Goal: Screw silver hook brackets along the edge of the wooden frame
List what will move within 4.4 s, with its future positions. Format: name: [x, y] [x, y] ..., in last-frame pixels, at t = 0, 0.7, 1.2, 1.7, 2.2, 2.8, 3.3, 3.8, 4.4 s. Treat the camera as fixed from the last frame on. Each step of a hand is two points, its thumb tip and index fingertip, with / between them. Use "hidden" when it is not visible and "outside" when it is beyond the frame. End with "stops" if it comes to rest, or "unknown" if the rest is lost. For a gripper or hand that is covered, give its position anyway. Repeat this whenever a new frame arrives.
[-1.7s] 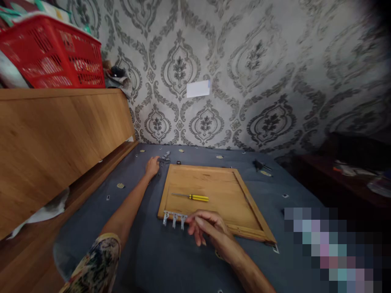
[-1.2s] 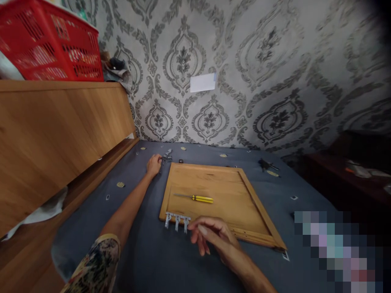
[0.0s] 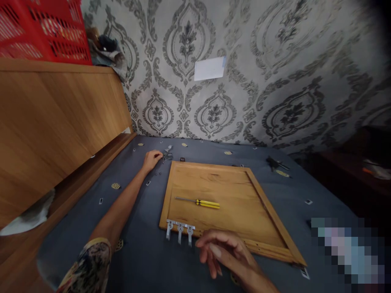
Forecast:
right hand: [208, 244]/[194, 247] [206, 243]/[194, 247] [205, 244]/[193, 248] [206, 246]/[192, 247] [206, 247]/[193, 248] [207, 252]/[192, 250] stops

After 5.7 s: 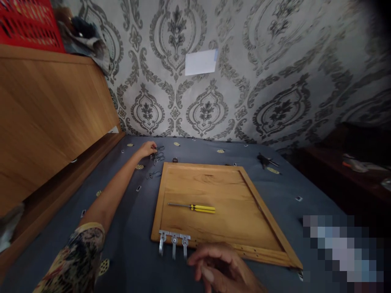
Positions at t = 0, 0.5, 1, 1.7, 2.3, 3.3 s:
right hand: [202, 272]/[188, 264] [199, 271]/[185, 265] [197, 274]/[184, 267] [196, 273]/[185, 268] [194, 278]/[182, 270] [191, 282]/[180, 273]

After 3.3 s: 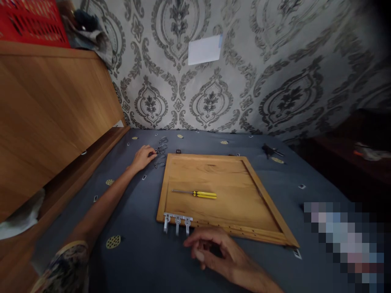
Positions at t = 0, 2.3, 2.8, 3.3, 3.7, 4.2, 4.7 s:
silver hook bracket: hidden [210, 242] [208, 244] [212, 242] [216, 240] [207, 236] [200, 232]
right hand: [193, 251]/[183, 247] [217, 261]/[215, 251] [212, 272]/[210, 251] [225, 264]/[216, 265] [213, 256]/[210, 258] [205, 251]/[206, 255] [199, 246]/[198, 250]

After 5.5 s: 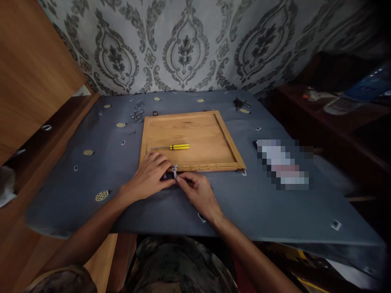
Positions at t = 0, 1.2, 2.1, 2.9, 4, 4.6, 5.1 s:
right hand: [177, 177]/[173, 183] [184, 182]/[174, 171] [183, 179]/[175, 172] stops

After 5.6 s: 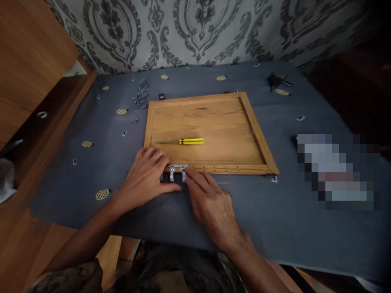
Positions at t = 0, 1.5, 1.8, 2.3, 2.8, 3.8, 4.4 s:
left hand: [183, 187]/[168, 169] [183, 182]/[181, 170] [183, 182]/[180, 170] [182, 182]/[180, 171] [182, 183]/[180, 170] [136, 140]/[141, 138] [128, 115]/[125, 110]
right hand: [194, 184]/[181, 175] [197, 183]/[183, 173] [202, 183]/[188, 173] [201, 185]/[184, 169] [200, 185]/[194, 155] [201, 187]/[188, 158] [204, 183]/[188, 160]

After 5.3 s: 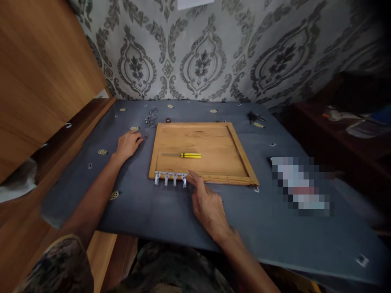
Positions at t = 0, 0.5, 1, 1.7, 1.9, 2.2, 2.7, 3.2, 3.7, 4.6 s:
small metal screw: hidden hidden [168, 148] [186, 173] [186, 173] [186, 174] [186, 174] [186, 174] hidden hidden
left hand: [141, 139]/[142, 142] [138, 140]/[140, 140] [165, 149]/[165, 151] [183, 171]/[185, 174] [182, 171]/[185, 174] [182, 172]/[185, 175] [180, 171]/[181, 169] [185, 189]/[178, 176] stops
right hand: [199, 192]/[187, 170] [198, 191]/[187, 175] [198, 192]/[187, 174] [199, 192]/[187, 173] [199, 192]/[187, 173] [199, 192]/[187, 172] [198, 193]/[186, 175] [198, 192]/[186, 175] [198, 192]/[185, 175] [199, 162]/[192, 156]

